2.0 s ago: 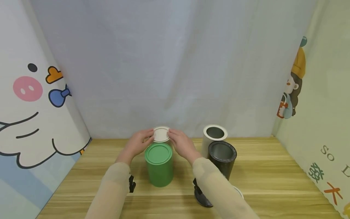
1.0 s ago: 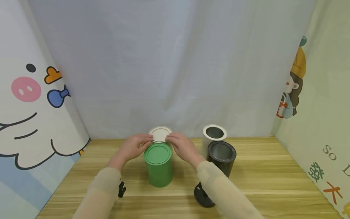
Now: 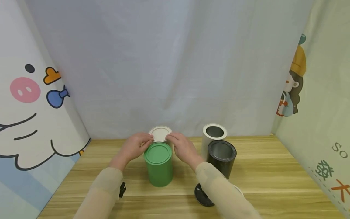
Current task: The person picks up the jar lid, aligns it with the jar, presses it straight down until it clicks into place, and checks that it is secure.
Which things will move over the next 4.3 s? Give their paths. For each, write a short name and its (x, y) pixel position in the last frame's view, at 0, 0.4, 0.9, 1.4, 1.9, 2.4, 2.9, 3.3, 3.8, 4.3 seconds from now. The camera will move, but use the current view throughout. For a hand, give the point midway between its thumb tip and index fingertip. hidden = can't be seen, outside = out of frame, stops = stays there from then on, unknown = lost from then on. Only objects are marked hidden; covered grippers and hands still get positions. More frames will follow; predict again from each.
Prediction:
left hand: (153, 138) (152, 138) (152, 138) (153, 137) (157, 141) (166, 147) (175, 155) (184, 165) (192, 179) (197, 185)
right hand: (169, 138) (169, 138) (169, 139) (171, 142) (174, 150) (179, 160) (188, 170) (196, 175) (202, 182) (205, 187)

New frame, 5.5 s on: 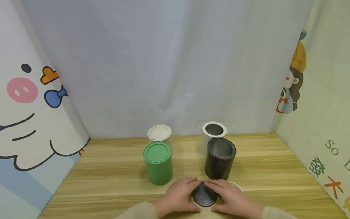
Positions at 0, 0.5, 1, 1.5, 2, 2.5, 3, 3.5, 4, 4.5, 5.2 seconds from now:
black round lid: (205, 194) (204, 194) (203, 198) (204, 196) (205, 189) (205, 182) (209, 172) (215, 163) (220, 153) (223, 150) (222, 148)
left hand: (198, 189) (196, 190) (197, 192) (197, 190) (196, 185) (195, 178) (197, 169) (203, 160) (208, 151) (212, 147) (212, 145)
right hand: (203, 190) (201, 190) (200, 192) (201, 191) (202, 184) (202, 178) (206, 169) (212, 159) (221, 151) (224, 148) (223, 146)

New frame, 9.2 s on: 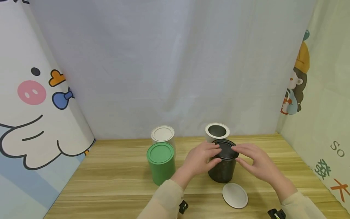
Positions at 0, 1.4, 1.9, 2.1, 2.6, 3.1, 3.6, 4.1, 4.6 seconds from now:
left hand: (216, 152) (216, 159) (216, 158) (216, 158) (216, 159) (216, 160) (216, 162) (223, 179) (222, 188)
right hand: (228, 151) (227, 157) (227, 157) (228, 157) (228, 157) (227, 158) (234, 162) (236, 174) (233, 187)

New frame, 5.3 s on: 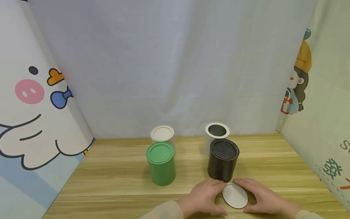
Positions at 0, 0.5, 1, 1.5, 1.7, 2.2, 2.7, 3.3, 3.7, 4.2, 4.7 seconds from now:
white round lid: (235, 195) (232, 198) (227, 202) (226, 201) (226, 200) (225, 193) (225, 185) (227, 174) (225, 164) (223, 147) (221, 137)
left hand: (222, 192) (220, 194) (218, 195) (217, 195) (217, 195) (215, 188) (214, 180) (215, 171) (213, 161) (211, 145) (210, 137)
right hand: (232, 189) (229, 192) (224, 195) (222, 194) (222, 194) (222, 189) (222, 181) (224, 172) (225, 162) (225, 146) (224, 137)

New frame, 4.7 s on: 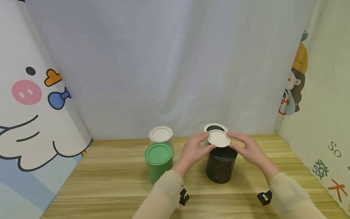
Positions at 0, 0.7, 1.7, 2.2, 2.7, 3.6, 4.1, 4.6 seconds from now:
white round lid: (219, 138) (218, 129) (216, 130) stops
left hand: (208, 137) (208, 129) (207, 131) (207, 134) stops
right hand: (222, 138) (221, 130) stops

